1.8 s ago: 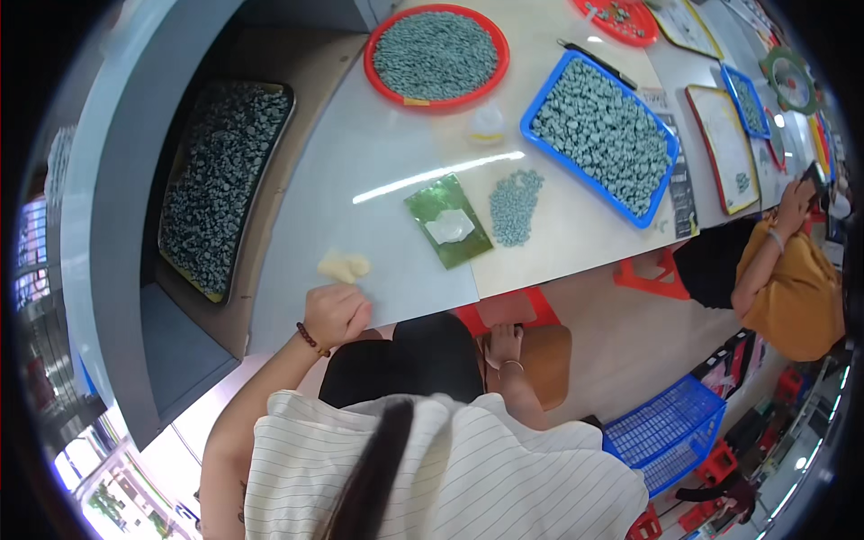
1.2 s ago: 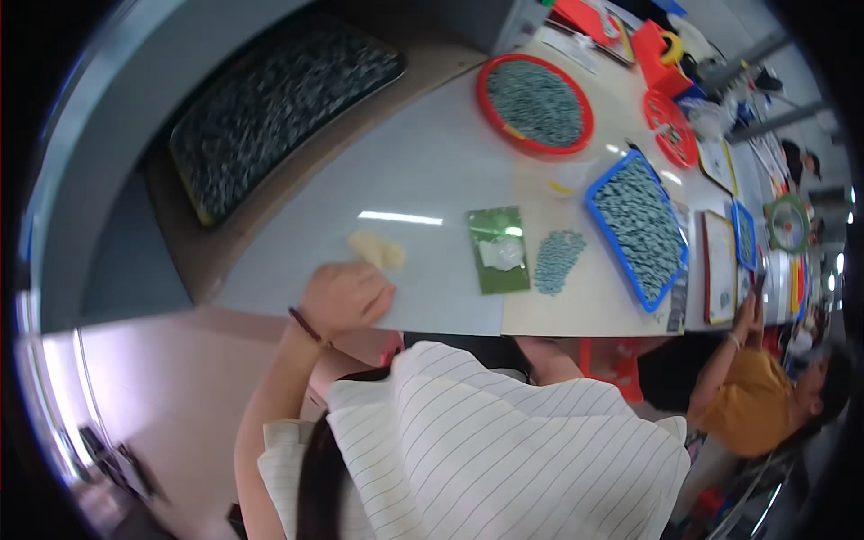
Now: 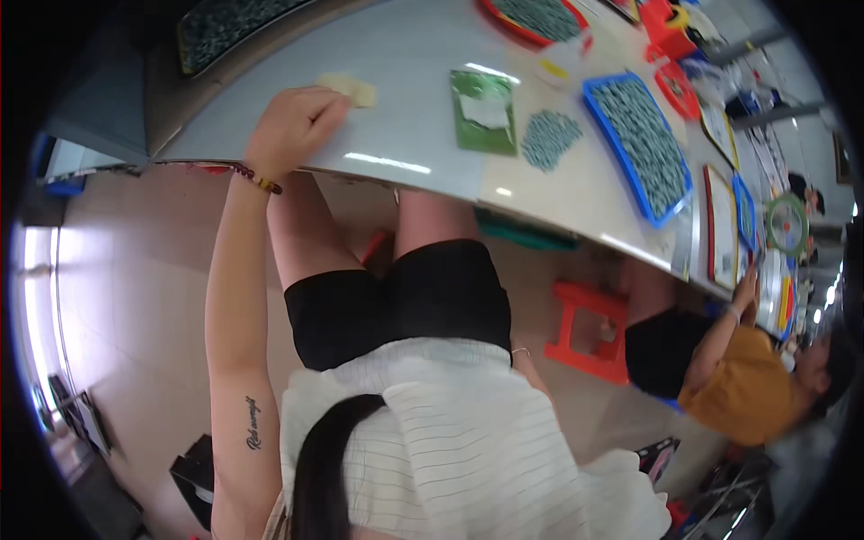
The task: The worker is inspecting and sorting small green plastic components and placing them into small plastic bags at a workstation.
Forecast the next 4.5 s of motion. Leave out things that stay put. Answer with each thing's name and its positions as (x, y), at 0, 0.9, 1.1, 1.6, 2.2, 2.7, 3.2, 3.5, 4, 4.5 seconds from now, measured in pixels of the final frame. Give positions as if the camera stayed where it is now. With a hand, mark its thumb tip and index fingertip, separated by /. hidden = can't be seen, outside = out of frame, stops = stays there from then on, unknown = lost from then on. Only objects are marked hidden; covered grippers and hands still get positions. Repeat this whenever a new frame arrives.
green plastic component: hidden hidden hidden (405, 99) (393, 95) (384, 91) (377, 94) (391, 98) hidden hidden
left hand: (346, 108)/(333, 119) (341, 121)/(321, 130) (325, 114)/(305, 132) (369, 71)/(403, 67) (368, 96)/(372, 76) (369, 79)/(386, 65) (360, 76)/(388, 63) (373, 80)/(407, 65) (367, 76)/(411, 97) (346, 77)/(384, 97)
right hand: (537, 306)/(531, 305) (534, 288)/(531, 283) (522, 304)/(516, 305) (580, 206)/(573, 212) (558, 201)/(551, 215) (546, 210)/(543, 216) (447, 225)/(446, 205) (431, 206)/(427, 188) (427, 185)/(421, 168) (426, 189)/(420, 170)

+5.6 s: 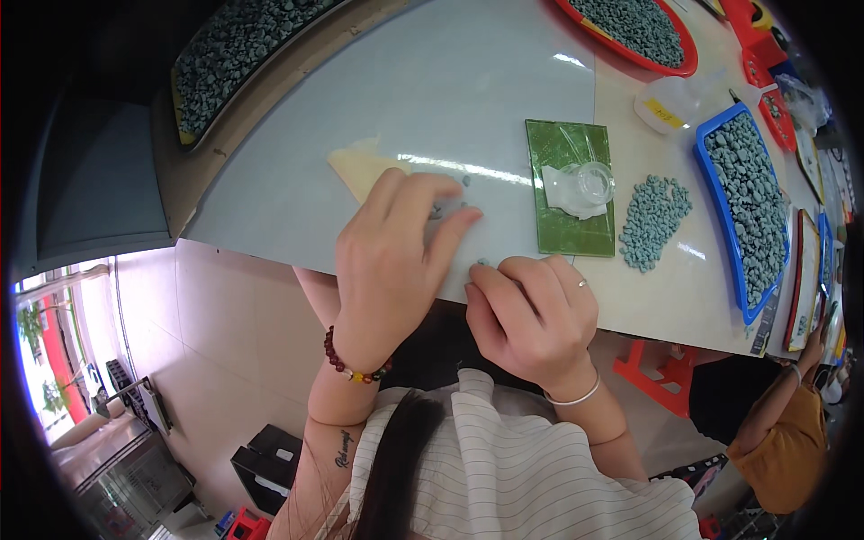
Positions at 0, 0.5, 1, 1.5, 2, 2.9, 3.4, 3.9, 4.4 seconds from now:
green plastic component: (436, 212) (392, 217) (306, 284) (371, 312) (414, 327) (499, 343) (616, 346) hidden hidden
left hand: (461, 215)/(449, 195) (386, 218)/(378, 212) (284, 255)/(315, 286) (348, 281)/(381, 313) (400, 298)/(424, 325) (507, 341)/(517, 332) (506, 363)/(514, 354) (529, 359)/(535, 328) (542, 300)/(538, 236)
right hand: (493, 283)/(489, 271) (492, 289)/(493, 259) (463, 263)/(452, 206) (534, 337)/(518, 279) (588, 345)/(590, 292) (538, 353)/(545, 329) (605, 347)/(627, 331) (743, 292)/(743, 279) (718, 267)/(723, 250)

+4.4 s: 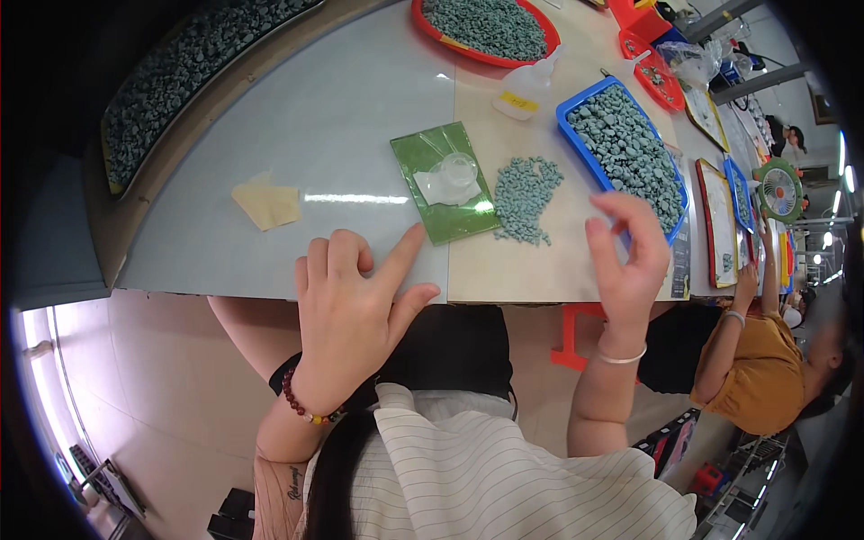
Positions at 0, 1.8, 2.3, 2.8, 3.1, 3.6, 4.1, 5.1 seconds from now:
translucent squeeze bottle with yellow label: (522, 92) (512, 118) (511, 117) (522, 110) (538, 84) (519, 104) stops
tiny green plastic piece: hidden hidden hidden hidden hidden hidden (549, 240) (451, 346)
right hand: (599, 221)/(600, 205) (575, 108)/(491, 77) (580, 106)/(491, 74) (574, 106)/(503, 69) (536, 99)/(543, 67) (595, 149)/(606, 135) (566, 247)/(567, 236) (453, 338)/(463, 334)

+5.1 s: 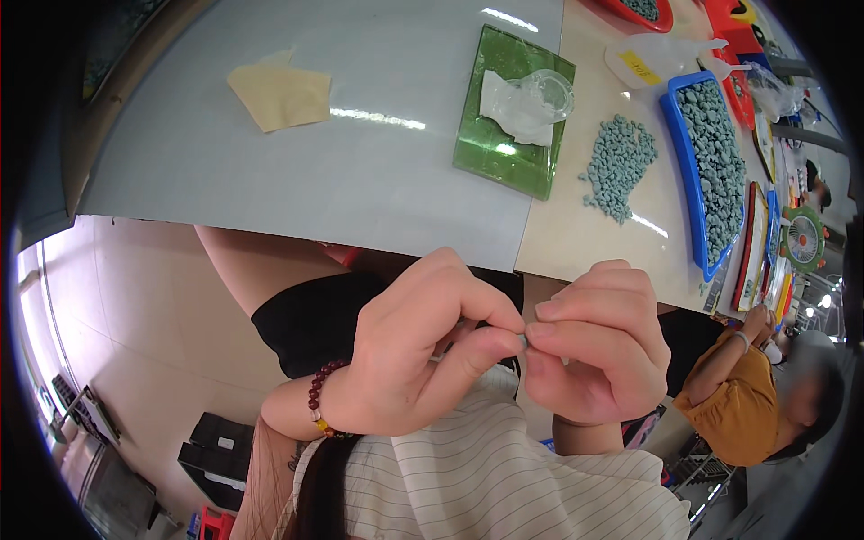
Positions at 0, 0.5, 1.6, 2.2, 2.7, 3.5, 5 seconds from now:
green plastic component: hidden hidden (467, 390) (412, 331) (474, 361) (497, 379) (583, 340)
tiny green plastic piece: (522, 340) (518, 354) (586, 110) (595, 121) (534, 351) (503, 363) (589, 342)
left hand: (508, 334)/(501, 327) (515, 352)/(503, 337) (467, 406)/(482, 365) (414, 339)/(420, 322) (473, 368)/(460, 332) (492, 394)/(464, 376) (501, 383)/(529, 338)
right hand: (525, 330)/(542, 328) (520, 350)/(537, 343) (608, 116)/(609, 105) (608, 135)/(616, 121) (517, 347)/(527, 330) (505, 367)/(514, 365) (569, 328)/(606, 294)

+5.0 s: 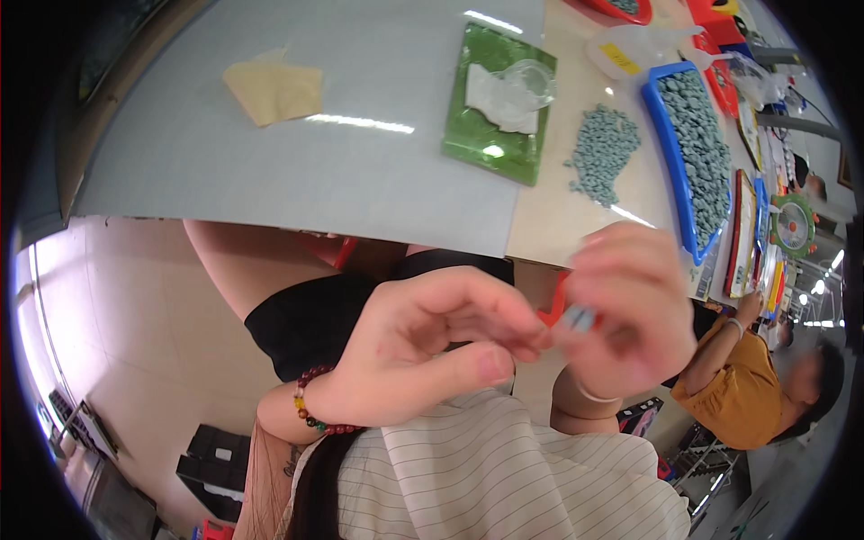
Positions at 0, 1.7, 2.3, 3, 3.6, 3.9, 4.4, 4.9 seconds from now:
right hand: (562, 309)/(597, 270) (681, 206)/(662, 214) (667, 220)/(653, 227) (653, 259)/(644, 263) (660, 250)/(647, 256) stops

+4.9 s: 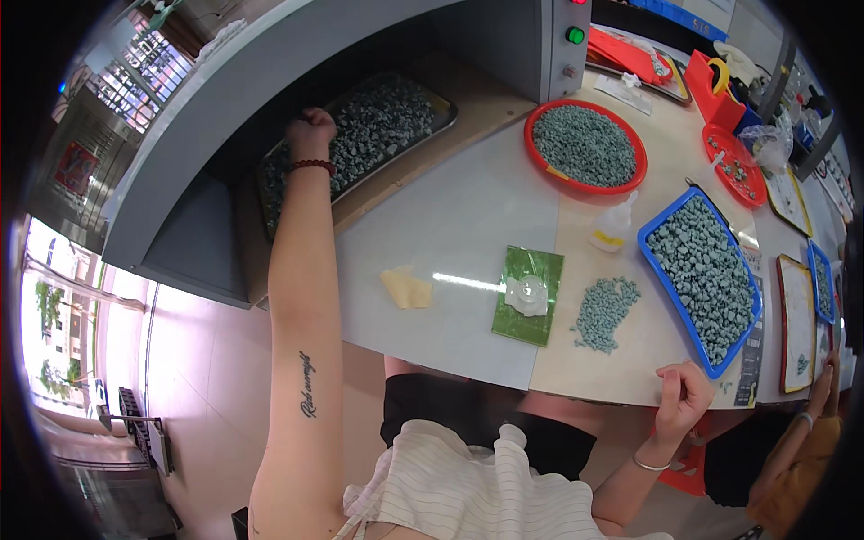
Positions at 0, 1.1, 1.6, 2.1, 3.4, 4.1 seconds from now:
handful of green plastic components: (311, 119) hidden hidden (329, 94) hidden hidden
left hand: (299, 115)/(301, 106) (405, 80)/(392, 73) (361, 62)/(354, 71) (309, 79)/(319, 76) (548, 80)/(564, 67) (540, 76)/(545, 82)

